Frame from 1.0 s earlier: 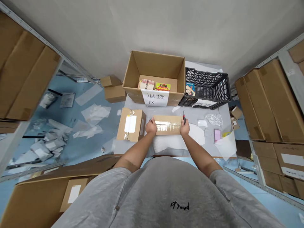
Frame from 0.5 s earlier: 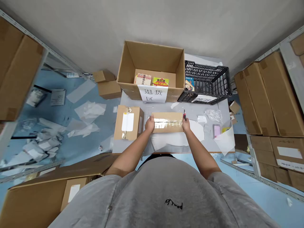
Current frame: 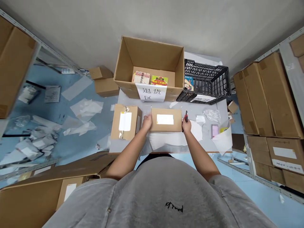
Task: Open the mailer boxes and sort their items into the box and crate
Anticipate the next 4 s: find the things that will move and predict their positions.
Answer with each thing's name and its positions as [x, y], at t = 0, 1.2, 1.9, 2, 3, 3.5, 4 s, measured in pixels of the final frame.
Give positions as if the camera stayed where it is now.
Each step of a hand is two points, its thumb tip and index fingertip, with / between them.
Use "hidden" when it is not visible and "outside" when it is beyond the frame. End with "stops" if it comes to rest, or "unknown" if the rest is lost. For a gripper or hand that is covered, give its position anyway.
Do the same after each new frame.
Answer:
left hand: [150, 113]/[151, 116] [151, 116]/[152, 121] [143, 120]/[148, 119] [146, 120]/[148, 118] [152, 117]/[152, 119] [150, 121]/[156, 124] [152, 115]/[155, 119]

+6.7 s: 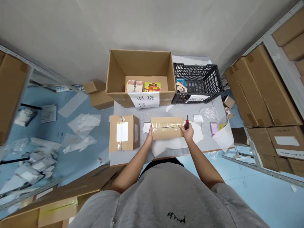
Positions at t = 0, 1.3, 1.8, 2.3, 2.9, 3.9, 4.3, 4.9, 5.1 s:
narrow taped cardboard mailer box: [168, 127] [159, 125] [167, 123] [164, 125] [163, 124] [162, 126] [163, 124] stops
red and black utility knife: [187, 124] [179, 125] hidden hidden [178, 118] [177, 119] [159, 127] stops
left hand: [150, 126]/[156, 125] [158, 130]/[148, 122] [168, 129]/[163, 121] [156, 128]/[152, 127] [149, 125]/[147, 124] [156, 127]/[145, 124] [152, 128]/[149, 125] stops
right hand: [180, 124]/[184, 126] [173, 125]/[176, 126] unknown

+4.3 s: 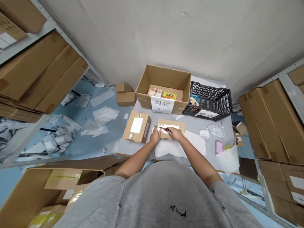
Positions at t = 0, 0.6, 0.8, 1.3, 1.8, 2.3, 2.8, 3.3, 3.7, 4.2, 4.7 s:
red and black utility knife: [167, 130] [166, 129] [167, 130] [166, 129] [169, 129] [175, 130] [188, 133] [192, 133] [187, 131] [186, 140] [184, 139]
left hand: [160, 129]/[158, 127] [161, 130]/[159, 127] [162, 129]/[159, 127] [162, 129]/[160, 127] [161, 129]/[159, 127] [161, 129]/[158, 124] [161, 129]/[159, 122] [168, 129]/[169, 119] [179, 130]/[182, 123] stops
right hand: [167, 131]/[166, 129] [165, 130]/[166, 130] [165, 130]/[166, 130] [166, 130]/[166, 129] [172, 131]/[170, 129] [178, 132]/[176, 131] [190, 134]/[189, 134] [189, 133]/[190, 133] [182, 133]/[186, 131] [186, 134]/[185, 137] [185, 133]/[183, 136]

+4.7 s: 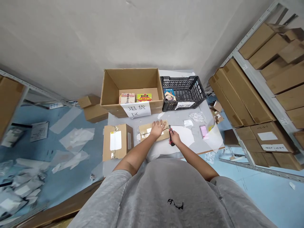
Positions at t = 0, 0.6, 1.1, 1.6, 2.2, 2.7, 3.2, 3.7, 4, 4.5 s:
red and black utility knife: [171, 136] [172, 135] [176, 131] [171, 127] [176, 131] [176, 137] [175, 138] [176, 139] stops
left hand: [165, 128]/[166, 123] [165, 127]/[165, 122] [166, 133]/[166, 128] [167, 133]/[166, 130] stops
right hand: [170, 130]/[169, 134] [169, 129]/[170, 134] [172, 129]/[173, 130] [166, 127]/[170, 127] [173, 128]/[173, 129] [173, 134]/[172, 133] [172, 135]/[170, 134] [172, 135]/[171, 136] stops

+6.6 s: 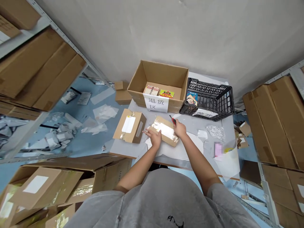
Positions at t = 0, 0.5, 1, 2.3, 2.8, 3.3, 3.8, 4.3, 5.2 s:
narrow taped cardboard mailer box: [165, 131] [164, 131] [164, 132] [157, 128] stops
red and black utility knife: [173, 121] [174, 124] [170, 113] [174, 123] [172, 120] [171, 123] [175, 115] [174, 116] [179, 125]
left hand: [159, 129]/[146, 126] [165, 122]/[157, 116] [165, 123]/[157, 115] [168, 124]/[170, 117] [169, 122]/[170, 116] [168, 122]/[169, 116] [171, 129]/[169, 121] [172, 127]/[170, 126] [174, 126]/[172, 126]
right hand: [174, 126]/[174, 123] [172, 125]/[173, 124] [168, 123]/[171, 119] [176, 125]/[175, 128] [174, 127]/[173, 128] [173, 127]/[171, 128] [173, 120]/[175, 121] [171, 121]/[174, 121] [176, 127]/[176, 124]

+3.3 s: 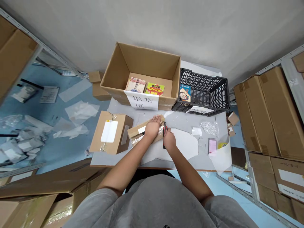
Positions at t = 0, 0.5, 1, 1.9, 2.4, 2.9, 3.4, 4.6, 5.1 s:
narrow taped cardboard mailer box: [147, 132] [148, 131] [149, 133] [149, 132] [149, 132] [149, 131] [150, 129] [156, 139] [156, 133]
red and black utility knife: [165, 130] [169, 121] [168, 121] [175, 133] [178, 138] [179, 135] [177, 135] [184, 147] [184, 147]
left hand: [160, 123]/[161, 116] [164, 131]/[161, 123] [165, 129]/[162, 127] [167, 128]/[164, 128] [167, 128]/[165, 128] [162, 132]/[158, 122] [153, 140]/[151, 127] [148, 148]/[138, 136] [144, 126]/[140, 129]
right hand: [165, 129]/[164, 130] [166, 121]/[168, 121] [163, 122]/[167, 121] [170, 130]/[169, 124] [171, 131]/[168, 127] [177, 133]/[177, 127] [175, 140]/[177, 131] [167, 153]/[173, 136] [170, 129]/[171, 127]

